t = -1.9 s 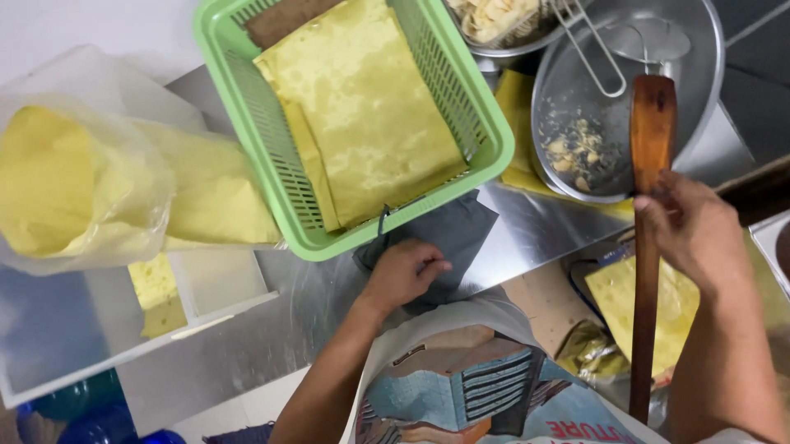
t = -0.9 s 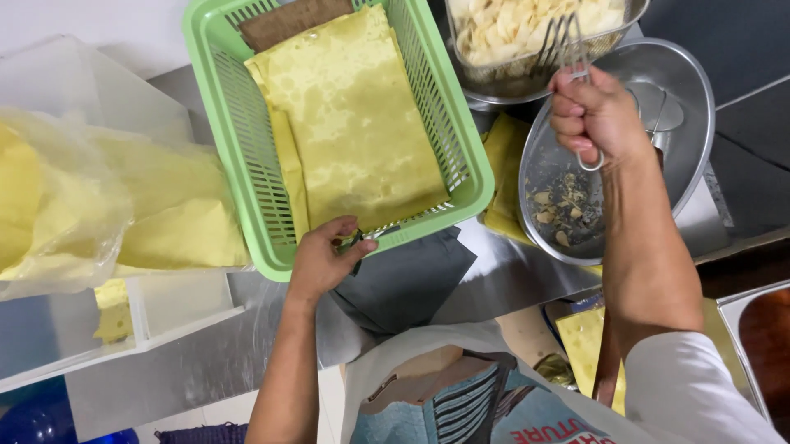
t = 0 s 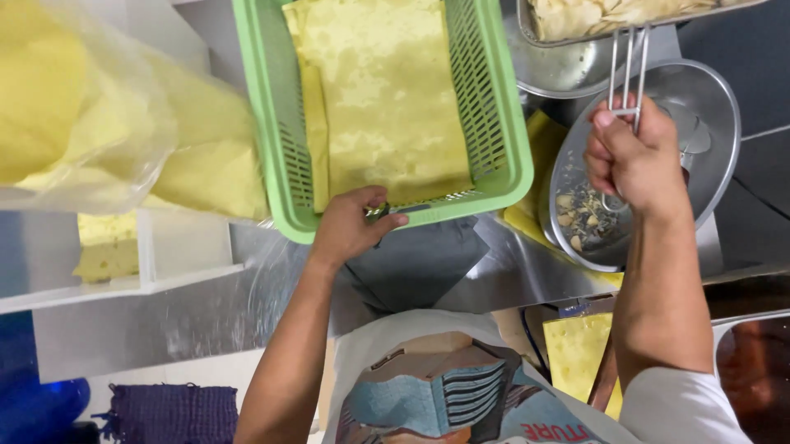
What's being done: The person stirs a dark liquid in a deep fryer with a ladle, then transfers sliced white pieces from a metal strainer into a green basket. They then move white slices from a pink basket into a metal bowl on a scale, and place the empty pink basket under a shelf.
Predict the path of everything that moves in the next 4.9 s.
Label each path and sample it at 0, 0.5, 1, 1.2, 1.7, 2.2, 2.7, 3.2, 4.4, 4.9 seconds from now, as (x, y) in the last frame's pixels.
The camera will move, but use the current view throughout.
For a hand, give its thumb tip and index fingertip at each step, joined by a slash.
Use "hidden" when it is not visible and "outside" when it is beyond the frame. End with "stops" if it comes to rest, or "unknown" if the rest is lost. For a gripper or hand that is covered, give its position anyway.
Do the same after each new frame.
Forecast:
wooden-handled mesh skimmer: (605, 376) (605, 376) (605, 376) (605, 376) (605, 376) (605, 376) (605, 376) (605, 376) (605, 376) (646, 303)
wire fryer basket: (623, 12) (438, 81) (454, 68) (464, 57) (394, 28) (368, 53) (476, 63) outside (768, 377) (768, 377)
batch of fried chips: (605, 12) (445, 74) (409, 95) (378, 104) stops
left hand: (404, 220)/(386, 193) (380, 217)/(384, 209) (371, 221)/(380, 213) (371, 221)/(379, 213) (371, 221)/(378, 212) (372, 219)/(379, 210) (371, 217)/(379, 209) (372, 209)/(376, 199) stops
right hand: (599, 115)/(600, 124) (464, 221)/(469, 222) (461, 219)/(468, 219) (449, 191)/(457, 189) (433, 147)/(422, 125) (462, 179)/(445, 145) (487, 211)/(480, 202) outside (741, 375)/(776, 374) (604, 332)/(637, 323)

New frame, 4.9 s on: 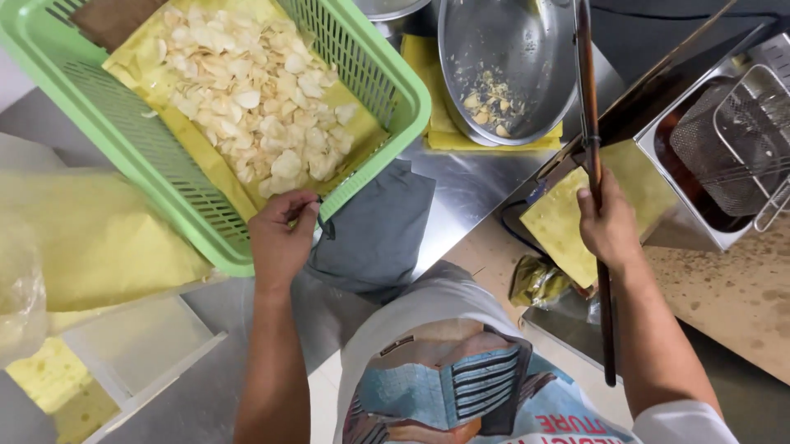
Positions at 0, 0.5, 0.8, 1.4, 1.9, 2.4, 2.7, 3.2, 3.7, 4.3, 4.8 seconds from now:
wooden-handled mesh skimmer: (590, 136) (566, 159) (580, 141) (390, 129) (361, 116) (350, 106) (393, 115) (514, 111) (449, 134) (434, 134) (373, 135)
right hand: (575, 190)/(596, 166) (584, 225)/(587, 191) (591, 206)/(597, 202) (463, 176)/(443, 130) (417, 157)/(398, 120) (395, 145)/(385, 108) (456, 155)/(444, 114) (586, 143)/(558, 108) (536, 167)/(504, 130) (509, 170)/(490, 133) (440, 177)/(415, 137)

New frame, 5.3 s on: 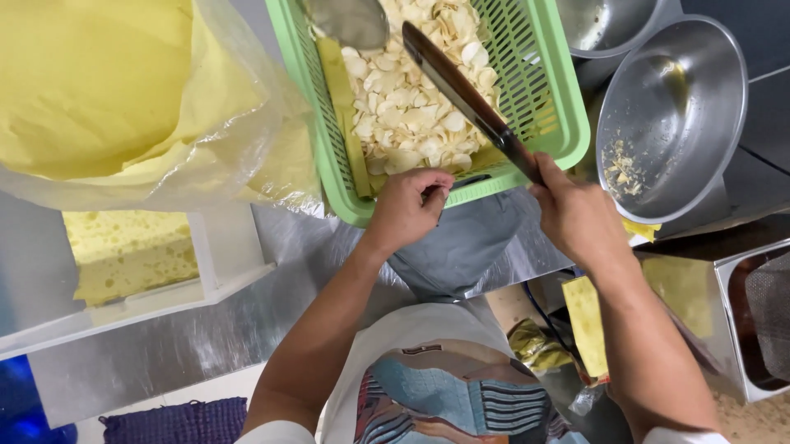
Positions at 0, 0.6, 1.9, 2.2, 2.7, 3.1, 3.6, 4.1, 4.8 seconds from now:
wooden-handled mesh skimmer: (496, 130) (552, 102) (713, 220) (676, 230) (620, 205) (689, 177) (645, 165) (646, 179) (646, 179)
left hand: (446, 192)/(454, 185) (445, 189)/(456, 186) (444, 190)/(455, 181) (444, 192)/(455, 183) (443, 190)/(452, 183) (444, 177)/(448, 171) (439, 175)/(441, 163) (438, 176)/(438, 167) (492, 401)/(487, 402)
right hand: (536, 191)/(535, 157) (579, 174)/(593, 135) (741, 274)/(724, 247) (747, 285)/(731, 253) (681, 284)/(689, 242) (674, 249)/(704, 217) (625, 225)/(646, 205) (573, 360)/(584, 341) outside

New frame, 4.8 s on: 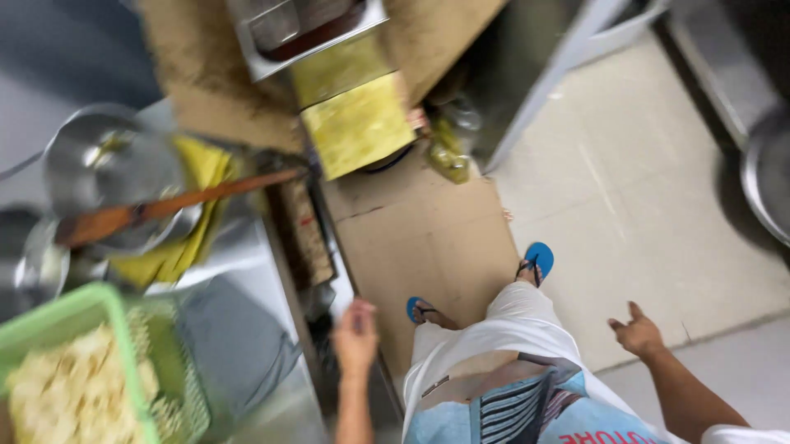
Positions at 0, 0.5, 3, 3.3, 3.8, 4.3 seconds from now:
shallow metal weighing bowl: hidden hidden outside outside (603, 145) outside
batch of raw white slices: hidden hidden outside outside (601, 147) outside
left hand: (363, 310)/(371, 309) (490, 281)/(491, 283) (740, 138)/(723, 141) (638, 267)/(632, 267) (665, 391)/(679, 387) (560, 337)/(562, 336)
right hand: (607, 319)/(633, 300) (713, 288)/(718, 285) outside outside (694, 138)/(653, 134) outside

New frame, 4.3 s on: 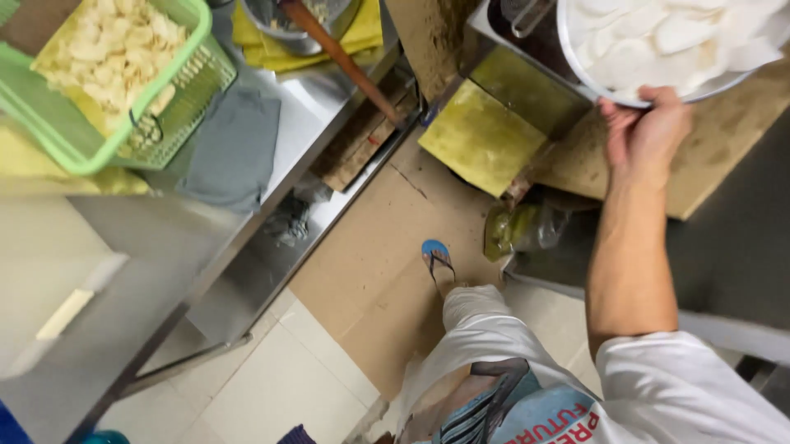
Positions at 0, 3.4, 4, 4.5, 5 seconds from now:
shallow metal weighing bowl: (667, 31) hidden hidden outside (521, 240)
batch of raw white slices: (667, 35) hidden (579, 5) stops
left hand: (386, 419)/(388, 420) (346, 343)/(348, 346) (355, 348)/(355, 350) (339, 332)/(337, 329) (315, 379)/(324, 367)

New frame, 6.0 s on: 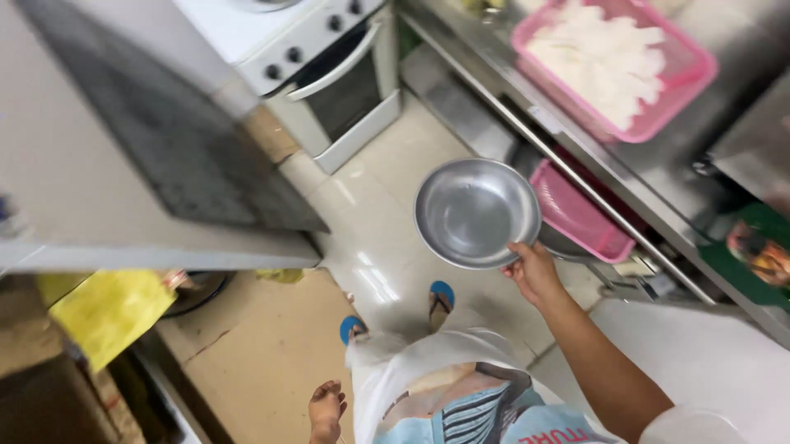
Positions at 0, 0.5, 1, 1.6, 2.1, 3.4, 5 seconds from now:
shallow metal weighing bowl: (476, 213) (590, 180) outside outside outside stops
handful of raw white slices: (599, 55) (599, 55) (599, 55) (599, 55) (599, 56) (576, 42) outside
left hand: (336, 381)/(336, 382) (380, 280)/(383, 282) (401, 149)/(400, 152) (471, 40)/(467, 48) (589, 13)/(581, 5) (567, 56)/(570, 13) outside
right hand: (508, 244)/(509, 239) (610, 226)/(614, 238) (711, 43)/(703, 50) outside (635, 74)/(657, 80) (582, 25)/(601, 25) unknown

